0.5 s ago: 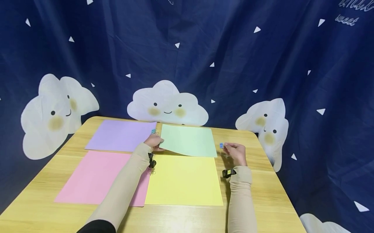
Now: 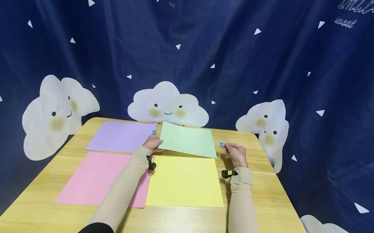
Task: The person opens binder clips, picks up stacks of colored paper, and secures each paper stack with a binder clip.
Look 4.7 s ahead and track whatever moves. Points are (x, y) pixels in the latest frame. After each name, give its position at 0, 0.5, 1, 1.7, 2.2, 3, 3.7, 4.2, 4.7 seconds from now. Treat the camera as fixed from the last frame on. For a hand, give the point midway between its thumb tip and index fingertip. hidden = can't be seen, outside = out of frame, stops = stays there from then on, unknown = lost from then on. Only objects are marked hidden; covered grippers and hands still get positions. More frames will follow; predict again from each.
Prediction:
left hand: (158, 141) (159, 139) (156, 139) (154, 140) (154, 142) (150, 145) stops

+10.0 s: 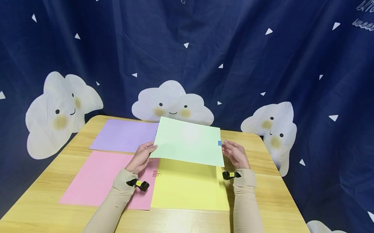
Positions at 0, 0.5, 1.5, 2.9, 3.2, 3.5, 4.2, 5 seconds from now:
blue binder clip: (220, 143) (220, 142) (218, 136) (214, 137) (214, 136) (214, 137) (216, 137) (216, 133)
left hand: (155, 145) (155, 144) (154, 142) (152, 141) (151, 141) (151, 142) (154, 139) (156, 136)
right hand: (223, 143) (224, 142) (221, 143) (209, 143) (209, 143) (209, 143) (211, 143) (212, 139)

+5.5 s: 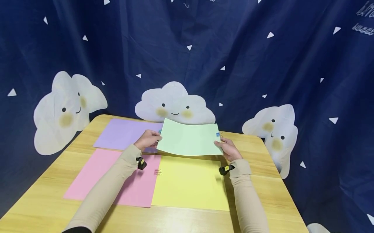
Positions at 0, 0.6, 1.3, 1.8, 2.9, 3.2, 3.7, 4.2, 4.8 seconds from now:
left hand: (160, 137) (162, 144) (162, 145) (160, 144) (160, 142) (162, 141) (159, 152) (158, 170) (159, 163)
right hand: (216, 139) (217, 140) (215, 140) (212, 144) (215, 145) (218, 143) (222, 141) (227, 145) (233, 144)

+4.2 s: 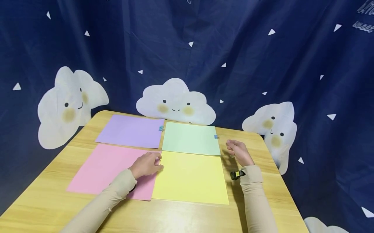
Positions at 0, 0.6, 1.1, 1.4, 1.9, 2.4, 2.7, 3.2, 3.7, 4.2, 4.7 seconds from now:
left hand: (160, 165) (161, 158) (166, 160) (165, 165) (166, 166) (167, 163) (167, 163) (168, 160) (169, 159) (170, 156) (167, 152)
right hand: (228, 141) (233, 141) (235, 144) (235, 147) (234, 151) (233, 156) stops

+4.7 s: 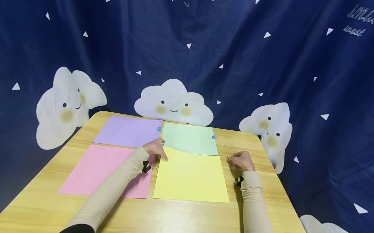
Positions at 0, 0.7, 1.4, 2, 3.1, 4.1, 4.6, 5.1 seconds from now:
yellow paper stack: (191, 175) (193, 176) (197, 178) (200, 180) (199, 179) (192, 164) (187, 154) (185, 151)
yellow binder clip: (229, 158) (230, 158) (229, 157) (230, 157) (228, 154) (230, 149) (227, 148) (223, 148)
left hand: (165, 152) (168, 152) (171, 154) (173, 160) (169, 159) (162, 150) (158, 145) (155, 142)
right hand: (231, 158) (231, 156) (231, 157) (231, 158) (231, 154) (231, 149) (229, 149) (226, 148)

